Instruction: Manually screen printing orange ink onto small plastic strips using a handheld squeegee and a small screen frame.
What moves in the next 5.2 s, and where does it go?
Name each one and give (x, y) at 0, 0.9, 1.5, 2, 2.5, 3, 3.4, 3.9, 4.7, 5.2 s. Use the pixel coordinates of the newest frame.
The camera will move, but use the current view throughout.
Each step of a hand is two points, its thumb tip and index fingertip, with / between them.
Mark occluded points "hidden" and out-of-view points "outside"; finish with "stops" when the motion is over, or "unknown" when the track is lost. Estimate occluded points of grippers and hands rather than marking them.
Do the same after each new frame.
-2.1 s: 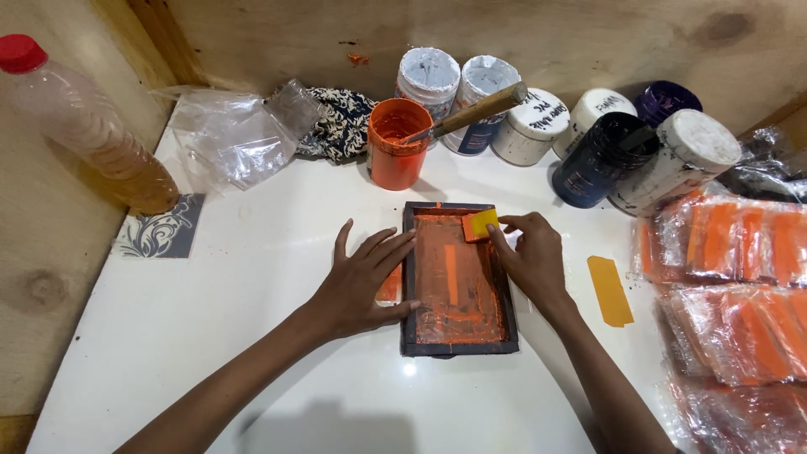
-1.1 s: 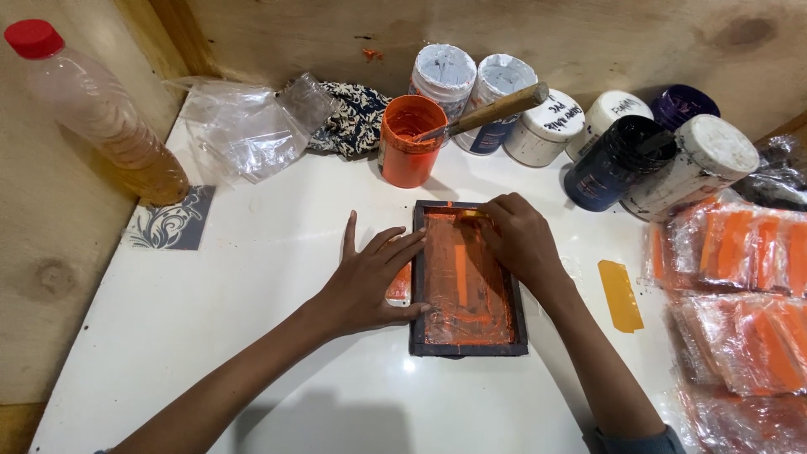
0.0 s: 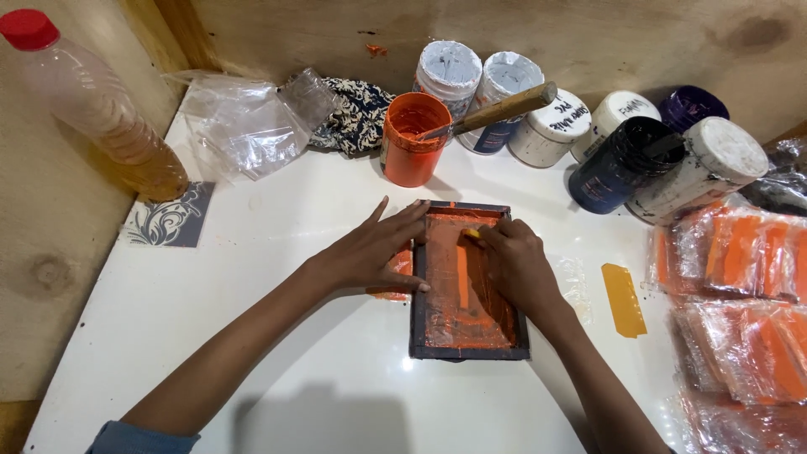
small yellow squeegee: (470, 235) (459, 216) (458, 226) (456, 244) (458, 280) (461, 314) (478, 224) (472, 231) (458, 310) (462, 222)
left hand: (430, 296)/(430, 240) (428, 298)/(431, 205) (424, 298)/(426, 204) stops
right hand: (485, 239)/(478, 237) (475, 218)/(469, 216) (472, 231)/(464, 226) (477, 250)/(465, 246) (477, 283)/(466, 281) (491, 323)/(470, 308) (498, 232)/(485, 228) (484, 238)/(478, 234) (488, 326)/(468, 309) (477, 226)/(469, 224)

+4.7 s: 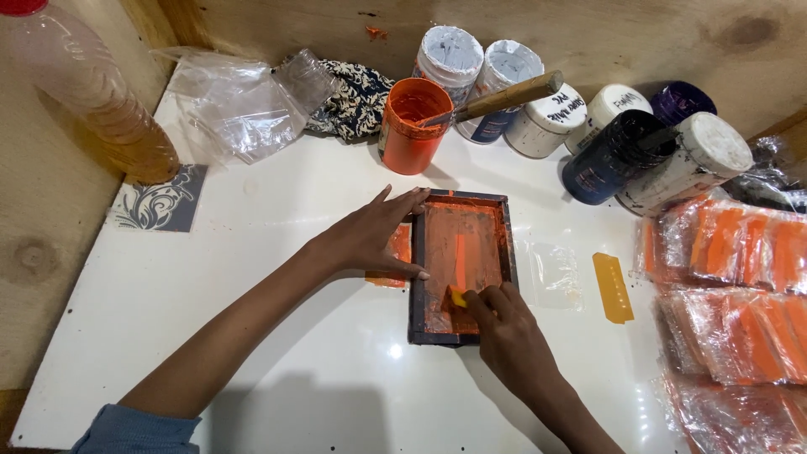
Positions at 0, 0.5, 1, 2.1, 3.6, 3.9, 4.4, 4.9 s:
small yellow squeegee: (455, 298) (461, 210) (451, 214) (465, 242) (475, 246) (458, 207) (460, 257) (466, 300)
right hand: (484, 312)/(465, 297) (476, 215)/(468, 212) (466, 217)/(458, 217) (479, 245)/(470, 247) (498, 258)/(480, 248) (477, 211)/(465, 208) (479, 258)/(468, 257) (498, 310)/(473, 293)

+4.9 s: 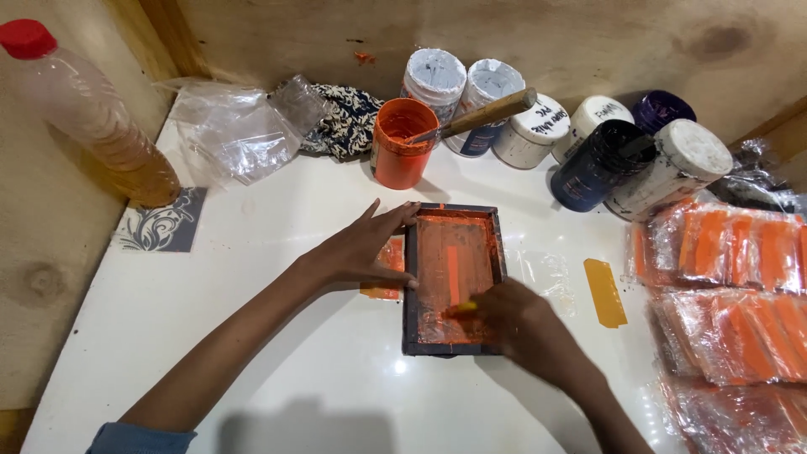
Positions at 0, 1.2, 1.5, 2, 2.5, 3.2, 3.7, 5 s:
small yellow squeegee: (462, 309) (488, 231) (489, 232) (487, 231) (490, 232) (491, 231) (503, 226) (507, 230)
dark screen printing frame with orange mesh: (456, 279) (456, 279) (456, 279) (459, 278) (462, 277) (465, 276) (488, 267) (480, 276)
left hand: (421, 284)/(419, 207) (374, 249)/(382, 231) (379, 245)/(377, 239) (378, 257)/(373, 257) (377, 260)/(373, 260) (377, 262)/(372, 261) (374, 260)/(369, 260) (365, 253)/(357, 256)
right hand: (493, 318)/(467, 302) (527, 231)/(503, 220) (514, 248)/(502, 225) (501, 266)/(491, 231) (503, 269)/(493, 232) (504, 271)/(494, 231) (520, 264)/(511, 224) (523, 267)/(512, 228)

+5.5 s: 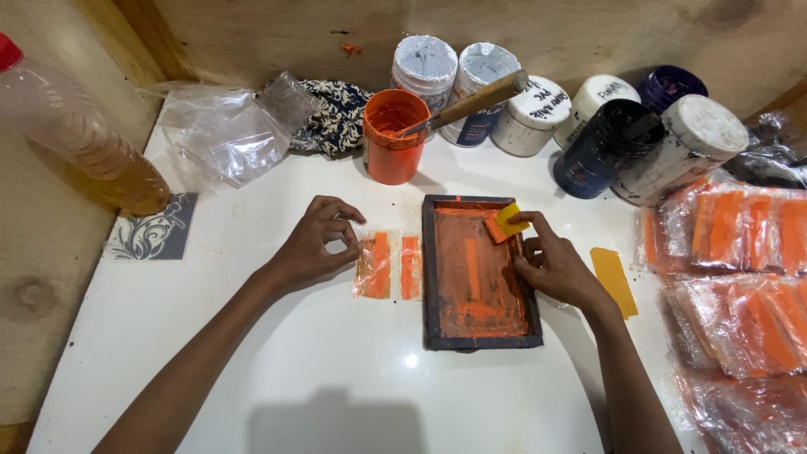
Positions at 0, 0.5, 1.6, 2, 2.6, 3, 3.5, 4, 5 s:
small yellow squeegee: (506, 223) (506, 223) (504, 212) (493, 216) (485, 226) (473, 245) (502, 220) (470, 229) (470, 305)
left hand: (360, 250)/(353, 255) (364, 243)/(357, 234) (440, 285)/(443, 193) stops
right hand: (524, 262)/(512, 222) (517, 260)/(524, 216) (513, 211)/(520, 206) (502, 220)/(505, 214) (494, 233)/(494, 230) (483, 249)/(481, 246) (510, 223)/(511, 209) (483, 230)/(476, 227) (497, 318)/(479, 301)

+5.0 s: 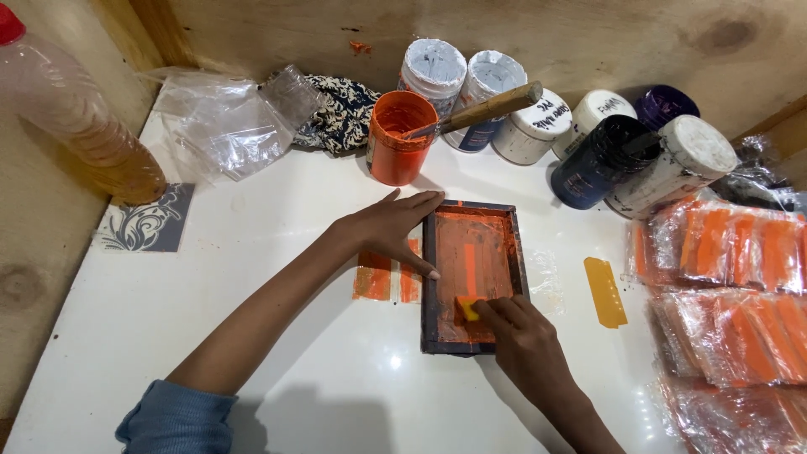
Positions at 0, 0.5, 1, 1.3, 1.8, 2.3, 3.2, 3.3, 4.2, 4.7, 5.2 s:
small yellow squeegee: (468, 308) (472, 214) (465, 249) (466, 288) (486, 306) (507, 232) (504, 232) (505, 231) (511, 231) (551, 218) (538, 229)
dark screen printing frame with orange mesh: (477, 277) (477, 277) (477, 277) (477, 277) (477, 277) (477, 277) (478, 277) (478, 277) (487, 274) (530, 256) (511, 271)
left hand: (434, 280)/(444, 193) (441, 288)/(445, 197) (440, 286)/(445, 196) (436, 282)/(444, 195) (433, 271)/(444, 188) (373, 236)/(370, 237) (374, 238)/(365, 241) (372, 238)/(365, 242) (370, 241)/(363, 244) (364, 235)/(356, 242) (362, 235)/(352, 240)
right hand: (493, 322)/(477, 304) (488, 222)/(478, 213) (485, 252)/(470, 251) (495, 293)/(474, 284) (514, 311)/(491, 300) (529, 228)/(512, 226) (523, 249)/(518, 216) (519, 254)/(516, 218) (523, 260)/(516, 219) (560, 253)/(559, 206) (549, 253)/(544, 215)

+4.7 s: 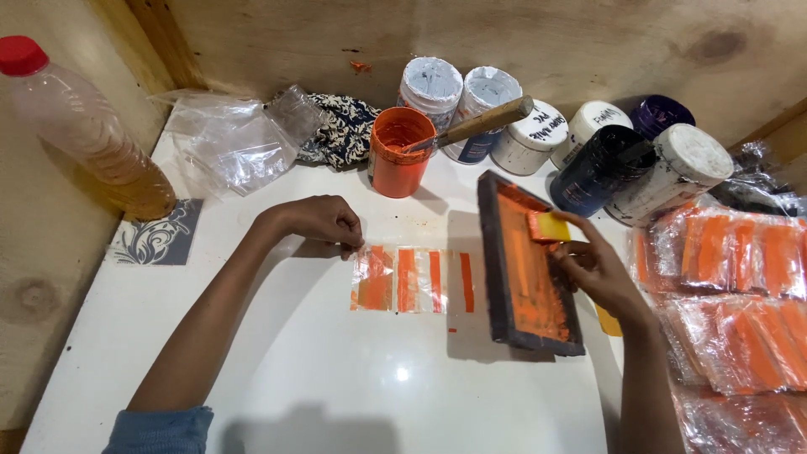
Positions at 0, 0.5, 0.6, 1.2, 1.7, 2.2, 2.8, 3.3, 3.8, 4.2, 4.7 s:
small yellow squeegee: (549, 227) (537, 238) (531, 240) (523, 241) (521, 241) (525, 229) (503, 230) (494, 238) (483, 279) (486, 317) (510, 250)
dark screen printing frame with orange mesh: (530, 265) (512, 280) (507, 284) (499, 290) stops
left hand: (365, 246)/(356, 254) (362, 246)/(353, 251) (364, 245)/(353, 251) (367, 245)/(355, 247) (449, 283)/(457, 224) (466, 301)/(464, 213) stops
right hand: (559, 261)/(556, 215) (548, 261)/(542, 224) (545, 263)/(537, 225) (539, 267)/(529, 227) (532, 239)/(542, 237) (538, 231)/(542, 218) (512, 236)/(510, 229) (504, 245)/(500, 243) (498, 281)/(489, 281) (522, 326)/(495, 313) (518, 262)/(508, 256)

